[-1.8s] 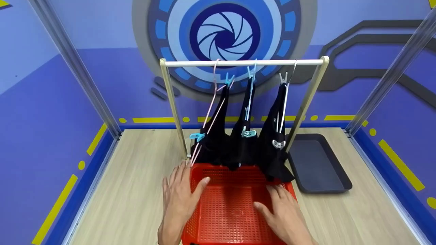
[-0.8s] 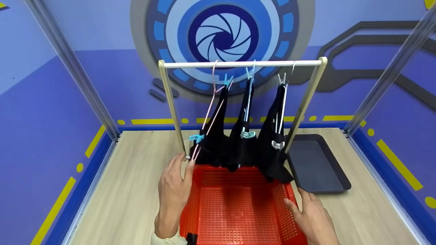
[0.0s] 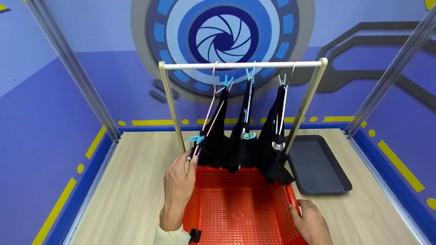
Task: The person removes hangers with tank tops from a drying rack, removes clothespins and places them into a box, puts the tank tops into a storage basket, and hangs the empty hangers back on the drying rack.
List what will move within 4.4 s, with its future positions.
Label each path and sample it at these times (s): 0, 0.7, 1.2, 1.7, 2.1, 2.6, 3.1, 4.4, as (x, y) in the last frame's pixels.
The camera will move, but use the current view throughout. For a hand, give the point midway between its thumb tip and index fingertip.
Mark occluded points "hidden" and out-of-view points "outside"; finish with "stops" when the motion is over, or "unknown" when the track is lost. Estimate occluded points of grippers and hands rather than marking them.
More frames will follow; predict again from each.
pink hanger: (211, 110) (210, 109) (211, 108) (212, 108) (208, 107) (201, 106) (191, 112) (175, 139)
black tank top: (214, 141) (213, 141) (213, 141) (214, 141) (212, 141) (208, 142) (204, 145) (198, 155)
blue clothespin: (228, 82) (231, 82) (231, 82) (240, 86) (239, 86) (234, 85) (227, 92) (213, 121)
blue clothespin: (198, 139) (193, 137) (193, 137) (189, 137) (184, 136) (172, 139) (158, 148) (138, 178)
left hand: (196, 156) (194, 154) (194, 151) (189, 150) (183, 149) (171, 152) (156, 160) (135, 189)

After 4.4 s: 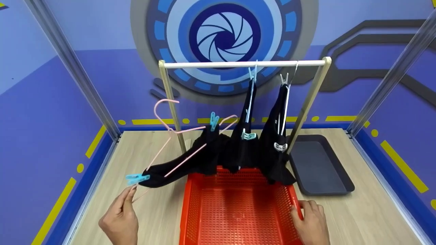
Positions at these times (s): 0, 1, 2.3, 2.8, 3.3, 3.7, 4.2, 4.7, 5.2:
pink hanger: (175, 140) (171, 164) (165, 189) (178, 191) (190, 190) (204, 189) (218, 190) (235, 188) (249, 178)
black tank top: (199, 156) (198, 163) (195, 166) (197, 170) (200, 168) (203, 167) (208, 170) (214, 170) (218, 168)
blue clothespin: (214, 121) (210, 146) (207, 173) (219, 178) (231, 180) (245, 183) (259, 187) (281, 190) (290, 180)
blue clothespin: (138, 179) (127, 195) (118, 215) (128, 213) (138, 209) (152, 202) (166, 200) (185, 193) (198, 183)
left hand: (135, 190) (123, 204) (116, 217) (125, 216) (134, 213) (147, 207) (162, 204) (179, 197) (193, 189)

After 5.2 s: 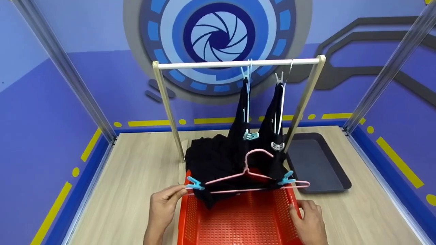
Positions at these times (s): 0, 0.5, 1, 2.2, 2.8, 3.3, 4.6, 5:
right hand: (293, 206) (294, 206) (294, 206) (290, 185) (287, 188) (289, 188) (296, 180) (301, 177)

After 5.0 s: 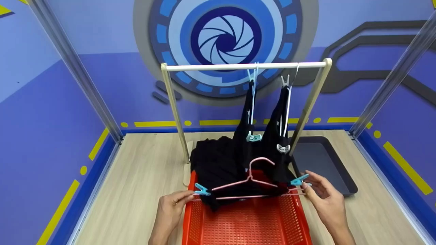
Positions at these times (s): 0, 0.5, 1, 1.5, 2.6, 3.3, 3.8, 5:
blue clothespin: (299, 181) (303, 180) (313, 169) (313, 167) (311, 169) (310, 174) (308, 177) (307, 178)
right hand: (306, 180) (306, 178) (313, 170) (314, 168) (315, 171) (313, 175) (312, 177) (312, 179)

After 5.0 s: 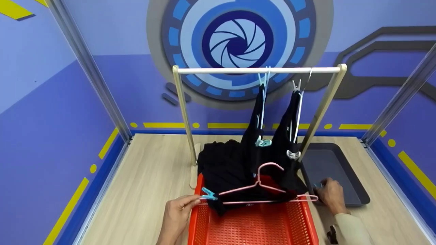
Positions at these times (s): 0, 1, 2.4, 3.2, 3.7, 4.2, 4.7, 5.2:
right hand: (321, 187) (325, 185) (320, 178) (308, 187) (292, 194) (264, 200) (239, 204) (220, 198)

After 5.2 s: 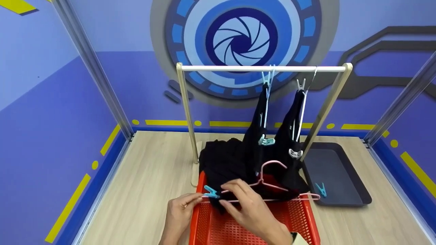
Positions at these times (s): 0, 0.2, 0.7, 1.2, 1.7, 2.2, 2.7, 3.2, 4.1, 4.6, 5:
blue clothespin: (211, 193) (211, 193) (210, 193) (210, 193) (211, 193) (212, 194) (211, 194) (212, 188) (217, 192) (230, 193) (238, 193)
right hand: (223, 196) (218, 194) (209, 191) (208, 194) (208, 196) (209, 196) (210, 195) (210, 190) (215, 193) (228, 194) (238, 195)

